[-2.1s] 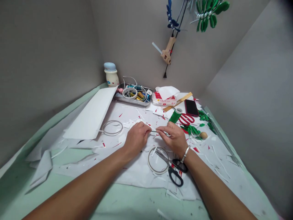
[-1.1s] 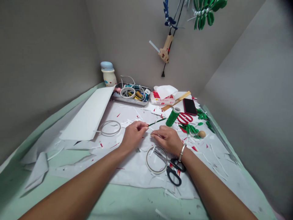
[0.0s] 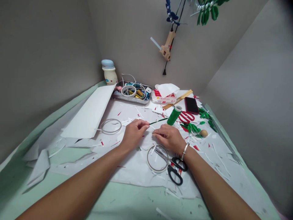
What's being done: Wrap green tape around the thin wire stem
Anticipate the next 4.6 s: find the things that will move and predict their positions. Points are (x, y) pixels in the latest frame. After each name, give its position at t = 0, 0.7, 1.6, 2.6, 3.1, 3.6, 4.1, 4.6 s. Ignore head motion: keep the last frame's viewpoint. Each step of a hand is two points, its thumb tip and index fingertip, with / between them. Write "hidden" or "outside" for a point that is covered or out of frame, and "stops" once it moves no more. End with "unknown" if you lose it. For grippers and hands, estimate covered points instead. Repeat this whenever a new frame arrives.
thin green-wrapped wire stem: (157, 121) (165, 130) (166, 136) (165, 131) (157, 127) (165, 130) (157, 128) (166, 138)
left hand: (149, 126)/(149, 126) (156, 132)/(156, 131) (156, 135)/(158, 135) (156, 132)/(157, 132) (148, 128)/(150, 128) (156, 132)/(156, 131) (149, 129)/(151, 129) (155, 136)/(159, 136)
right hand: (155, 135)/(153, 135) (161, 127)/(159, 128) (162, 127)/(160, 127) (162, 126)/(160, 127) (155, 135)/(154, 134) (163, 125)/(160, 126) (155, 135)/(154, 134) (164, 124)/(162, 125)

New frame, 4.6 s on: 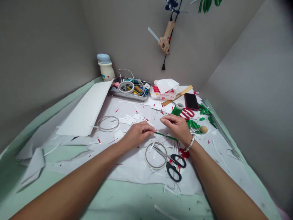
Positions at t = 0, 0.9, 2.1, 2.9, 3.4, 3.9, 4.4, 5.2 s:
thin green-wrapped wire stem: (164, 135) (163, 136) (161, 122) (165, 134) (155, 122) (164, 129) (154, 123) (156, 118)
left hand: (152, 133)/(157, 133) (151, 133)/(155, 134) (152, 126)/(152, 125) (154, 131)/(156, 132) (146, 125)/(148, 124) (153, 129)/(155, 129) (146, 125)/(148, 125) (147, 122)/(148, 122)
right hand: (163, 120)/(160, 121) (160, 124)/(157, 125) (157, 126)/(156, 127) (162, 121)/(160, 122) (152, 133)/(150, 133) (160, 123)/(158, 124) (153, 133)/(151, 132) (152, 135)/(150, 134)

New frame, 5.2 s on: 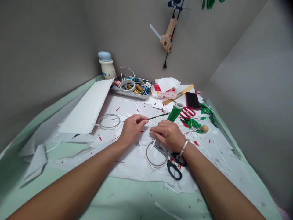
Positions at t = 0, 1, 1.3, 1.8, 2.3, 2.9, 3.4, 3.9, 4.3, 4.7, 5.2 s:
thin green-wrapped wire stem: (157, 116) (157, 118) (155, 125) (164, 133) (167, 128) (153, 125) (154, 124) (156, 122) (158, 130) (165, 125) (153, 126)
left hand: (148, 120)/(149, 120) (147, 122)/(149, 122) (149, 126)/(152, 126) (152, 131)/(156, 132) (156, 131)/(158, 130) (148, 126)/(151, 126) (147, 125)/(151, 124) (147, 124)/(149, 121) (149, 128)/(152, 129) (155, 127)/(156, 127) (148, 127)/(151, 127)
right hand: (152, 133)/(151, 132) (153, 133)/(151, 132) (159, 124)/(157, 124) (162, 121)/(159, 122) (160, 123)/(158, 125) (155, 130)/(153, 130) (158, 127)/(156, 127) (155, 132)/(153, 132) (159, 126)/(157, 126) (161, 123)/(158, 124) (157, 128)/(155, 127)

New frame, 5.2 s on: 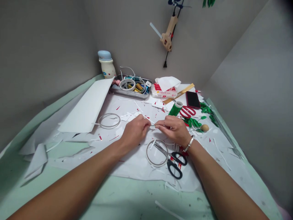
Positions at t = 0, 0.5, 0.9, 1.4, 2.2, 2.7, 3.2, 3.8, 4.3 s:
thin green-wrapped wire stem: (153, 125) (160, 116) (154, 125) (160, 116) (166, 133) (156, 117) (166, 128) (154, 127) (160, 117)
left hand: (148, 126)/(151, 127) (152, 121)/(151, 122) (148, 126)/(151, 127) (152, 121)/(152, 121) (155, 130)/(158, 131) (146, 122)/(148, 122) (155, 128)/(156, 129) (149, 127)/(152, 128) (152, 124)/(152, 124)
right hand: (157, 127)/(155, 126) (156, 130)/(153, 131) (158, 126)/(156, 126) (157, 129)/(155, 129) (162, 121)/(160, 122) (154, 131)/(153, 130) (162, 121)/(160, 122) (157, 126)/(155, 126) (159, 126)/(156, 127)

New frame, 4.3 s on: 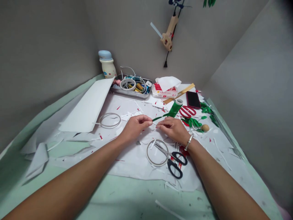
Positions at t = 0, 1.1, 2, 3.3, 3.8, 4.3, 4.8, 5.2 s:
thin green-wrapped wire stem: (161, 117) (166, 132) (165, 134) (159, 114) (155, 125) (167, 125) (155, 119) (167, 131)
left hand: (153, 123)/(152, 123) (155, 131)/(156, 132) (154, 131)/(157, 133) (150, 121)/(150, 120) (149, 127)/(151, 127) (156, 128)/(156, 129) (145, 124)/(147, 124) (156, 130)/(157, 131)
right hand: (159, 126)/(156, 127) (163, 121)/(161, 122) (162, 120)/(160, 121) (155, 131)/(154, 132) (159, 124)/(157, 123) (160, 124)/(158, 125) (155, 129)/(153, 128) (161, 121)/(159, 122)

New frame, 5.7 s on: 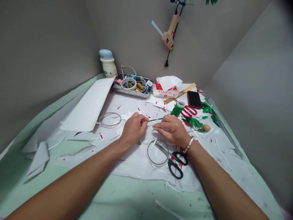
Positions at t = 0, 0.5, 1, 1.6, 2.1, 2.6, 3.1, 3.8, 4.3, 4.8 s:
thin green-wrapped wire stem: (156, 120) (164, 119) (154, 127) (158, 114) (160, 130) (159, 115) (166, 135) (154, 125) (162, 117) (156, 127)
left hand: (146, 123)/(148, 123) (154, 123)/(155, 124) (149, 127)/(152, 128) (150, 120)/(149, 120) (151, 129)/(155, 130) (150, 121)/(150, 120) (154, 131)/(158, 133) (148, 125)/(151, 126) (153, 122)/(153, 121) (150, 127)/(154, 128)
right hand: (155, 129)/(154, 128) (160, 124)/(157, 125) (157, 127)/(155, 126) (155, 131)/(153, 132) (159, 124)/(157, 124) (154, 133)/(153, 134) (162, 121)/(159, 121) (157, 128)/(155, 127) (159, 125)/(156, 127) (158, 126)/(156, 125)

